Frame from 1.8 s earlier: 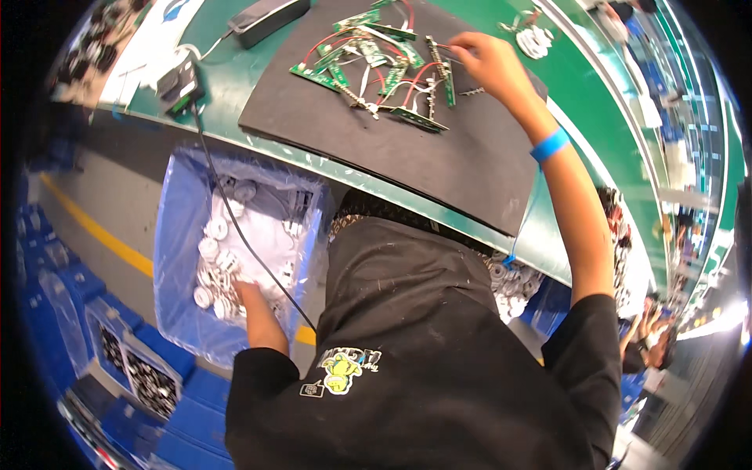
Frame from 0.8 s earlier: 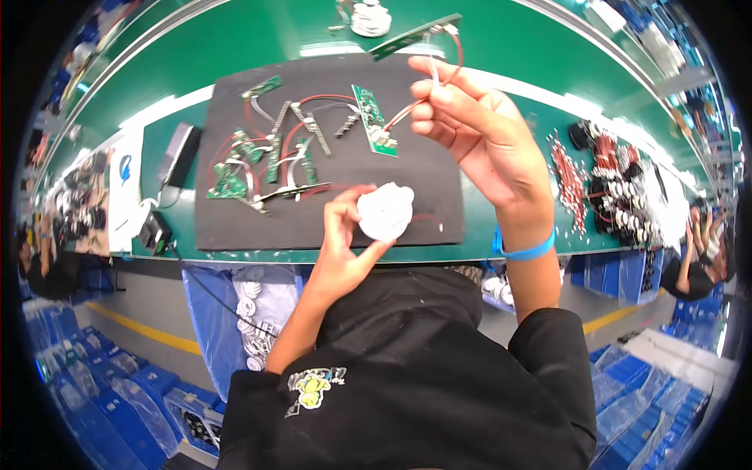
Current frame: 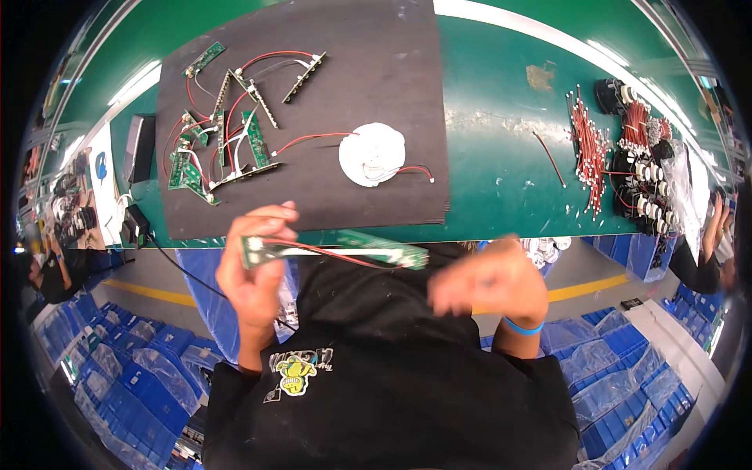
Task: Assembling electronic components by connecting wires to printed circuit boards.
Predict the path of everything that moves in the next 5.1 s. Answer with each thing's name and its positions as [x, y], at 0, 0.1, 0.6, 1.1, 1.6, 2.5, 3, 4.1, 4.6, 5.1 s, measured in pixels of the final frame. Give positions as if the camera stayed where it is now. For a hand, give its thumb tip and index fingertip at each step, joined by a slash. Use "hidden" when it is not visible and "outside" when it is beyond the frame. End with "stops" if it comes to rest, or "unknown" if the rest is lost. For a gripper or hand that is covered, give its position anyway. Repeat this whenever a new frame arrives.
white round plastic module: [372, 154] [372, 154] [372, 154] [372, 154] [372, 154] [372, 154] [372, 154] [372, 154] [372, 145] [372, 139]
wired pair of green circuit boards: [329, 250] [304, 237] [344, 224] [366, 238] [368, 240] [363, 245] [360, 254] [284, 233] [337, 222] [352, 226]
left hand: [285, 253]/[283, 217] [261, 236]/[273, 205] [298, 202]/[341, 186] [342, 213]/[370, 196] [351, 218]/[376, 196] [351, 222]/[375, 204] [351, 235]/[374, 211] [243, 193]/[278, 183] [293, 185]/[331, 157] [318, 195]/[348, 152]
right hand: [448, 289]/[432, 255] [442, 209]/[451, 168] [452, 220]/[457, 195] [373, 219]/[374, 205] [386, 211]/[390, 203] [387, 211]/[388, 206] [391, 225]/[385, 206] [397, 102]/[378, 87] [385, 183]/[370, 159] [367, 183]/[358, 168]

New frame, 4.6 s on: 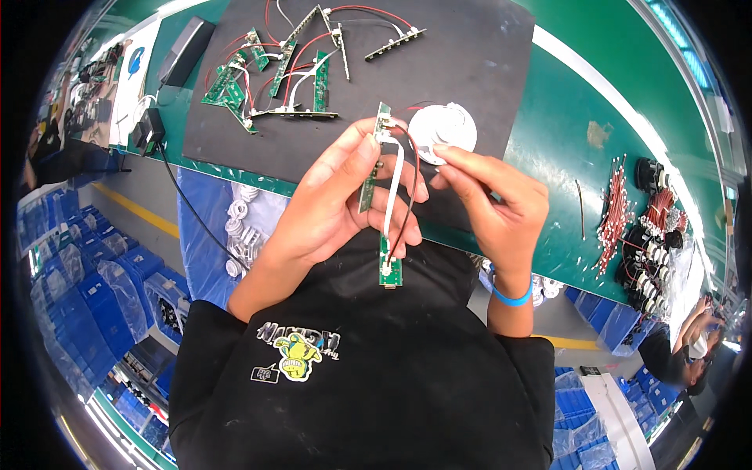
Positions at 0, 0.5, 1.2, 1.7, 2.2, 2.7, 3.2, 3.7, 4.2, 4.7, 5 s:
white round plastic module: [442, 133] [445, 127] [448, 129] [461, 134] [384, 19] outside outside stops
wired pair of green circuit boards: [387, 194] [402, 203] [390, 196] [404, 133] [337, 29] outside outside stops
white round plastic module: hidden hidden hidden hidden hidden hidden hidden [288, 276] [195, 250] [413, 140] [428, 141]
wired pair of green circuit boards: [368, 39] [368, 39] [368, 39] [368, 39] [368, 39] [368, 39] [368, 39] [368, 39] [385, 39] [519, 100] [515, 181]
left hand: [364, 138]/[403, 127] [388, 158]/[420, 130] [385, 159]/[408, 131] [390, 87]/[418, 78] unknown
right hand: [447, 172]/[444, 144] [428, 166]/[427, 148] [413, 168]/[415, 155] [487, 196]/[500, 172] [523, 253]/[526, 258] [529, 230]/[531, 232] [556, 202]/[551, 190] [418, 88]/[425, 90] [403, 34]/[412, 14] [538, 123]/[529, 122] [522, 212]/[509, 201]

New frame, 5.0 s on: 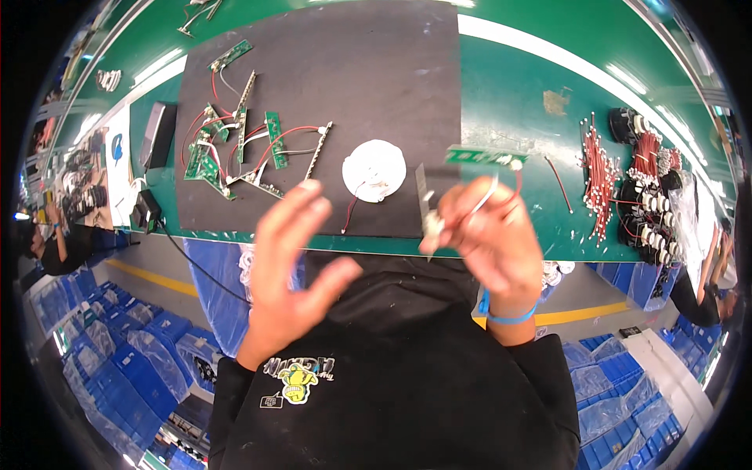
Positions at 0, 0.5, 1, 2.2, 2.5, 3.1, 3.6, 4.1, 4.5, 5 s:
white round plastic module: [374, 170] [374, 170] [374, 170] [388, 176] [389, 176] [393, 174] [388, 166] stops
wired pair of green circuit boards: [461, 186] [408, 258] [282, 265] [322, 147] [324, 145] [316, 146] [312, 222] [386, 240] stops
loose red and black connector wire: [559, 183] [559, 183] [546, 157] [421, 189] [429, 186] [428, 193] [449, 177] [409, 179] stops
left hand: [355, 264]/[329, 196] [390, 303]/[370, 257] [267, 244]/[290, 217] [312, 97]/[356, 89] [319, 94]/[362, 89] [297, 97]/[339, 86] [277, 157]/[336, 147] [369, 199]/[404, 176] [377, 204]/[405, 173] [381, 209]/[402, 177]
right hand: [469, 216]/[454, 209] [415, 277]/[390, 256] [549, 160]/[556, 156] [417, 179]/[418, 182] [416, 179]/[419, 183] [417, 188]/[422, 179] [493, 175]/[473, 170] [402, 206]/[402, 191] [406, 208]/[404, 197] [398, 217]/[401, 207]

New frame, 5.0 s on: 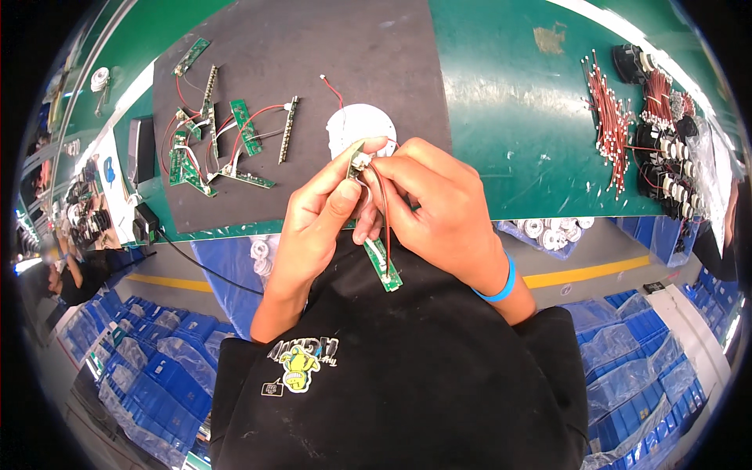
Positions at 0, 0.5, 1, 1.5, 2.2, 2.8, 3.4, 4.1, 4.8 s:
white round plastic module: [361, 129] [361, 129] [327, 106] [356, 92] [348, 113] [355, 116] [182, 27] hidden hidden
wired pair of green circuit boards: [372, 214] [372, 209] [276, 199] [344, 193] [359, 209] [352, 219] [139, 62] hidden hidden
loose red and black connector wire: [388, 143] [398, 162] hidden hidden hidden hidden hidden hidden hidden
wired pair of green circuit boards: [266, 126] [266, 126] [266, 126] [266, 126] [266, 126] [266, 126] [266, 126] [266, 126] [278, 145]
left hand: [354, 181]/[379, 141] [352, 211]/[363, 176] [224, 178]/[256, 154] [286, 158]/[314, 124] [328, 174]/[349, 137] [342, 193]/[365, 164] unknown
right hand: [380, 186]/[380, 175] [342, 87]/[369, 83] [444, 15]/[412, 13] [345, 191]/[343, 180] [369, 171]/[357, 156] [362, 187]/[350, 169] [447, 165]/[435, 149] [397, 148]/[387, 126] [302, 95]/[294, 83]

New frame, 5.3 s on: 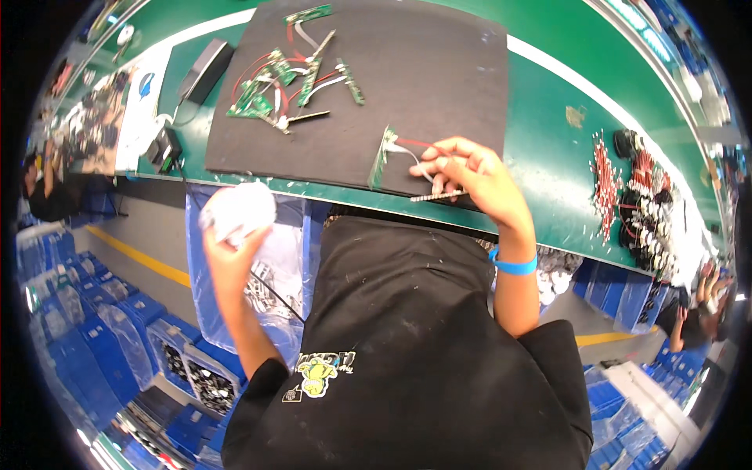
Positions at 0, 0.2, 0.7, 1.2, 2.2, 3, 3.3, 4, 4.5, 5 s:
white round plastic module: [239, 213] [408, 123] [454, 107] [460, 103] [470, 96] [464, 107] stops
wired pair of green circuit boards: [408, 168] [460, 209] [455, 215] [385, 163] [435, 137] [441, 151] [438, 153] [436, 146] [432, 162] [435, 167]
left hand: [264, 231]/[230, 194] [417, 152]/[390, 97] [436, 200]/[439, 165] [369, 144]/[381, 126] [418, 93]/[438, 93] [430, 109]/[447, 109] [432, 116]/[444, 108] [445, 144]/[457, 126] [421, 115]/[445, 122] [422, 111]/[455, 111]
right hand: [441, 162]/[430, 159] [492, 206]/[477, 197] [499, 222]/[479, 211] [416, 112]/[421, 102] [531, 75]/[521, 67] [460, 129]/[461, 118] [458, 129]/[459, 120] [455, 147]/[459, 137] [503, 152]/[510, 140] [545, 136]/[538, 128]

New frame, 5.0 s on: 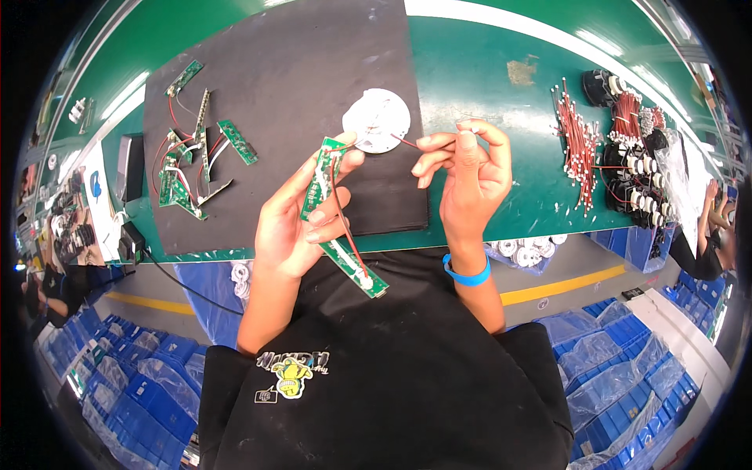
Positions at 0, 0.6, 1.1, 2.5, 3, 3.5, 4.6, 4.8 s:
white round plastic module: [376, 120] [364, 117] [364, 120] hidden [130, 51] [130, 51] [130, 51] hidden
wired pair of green circuit boards: [337, 217] [365, 219] [367, 222] hidden [120, 88] stops
white round plastic module: hidden hidden hidden hidden hidden [275, 291] [304, 163] [304, 163]
wired pair of green circuit boards: [223, 150] [223, 150] [223, 150] [223, 150] [223, 150] [296, 152] [379, 224] [324, 270]
left hand: [303, 162]/[347, 138] [330, 171]/[357, 138] [338, 178]/[362, 145] [96, 173]/[89, 162] [295, 311]/[280, 314] [283, 281]/[270, 294] [323, 245]/[271, 191] [315, 270]/[318, 232]
right hand: [467, 134]/[457, 125] [371, 187]/[371, 165] [365, 196]/[368, 175] [373, 167]/[368, 158] [251, 119]/[224, 96] [318, 136]/[317, 121] [389, 249]/[384, 225] [346, 288]/[331, 277]

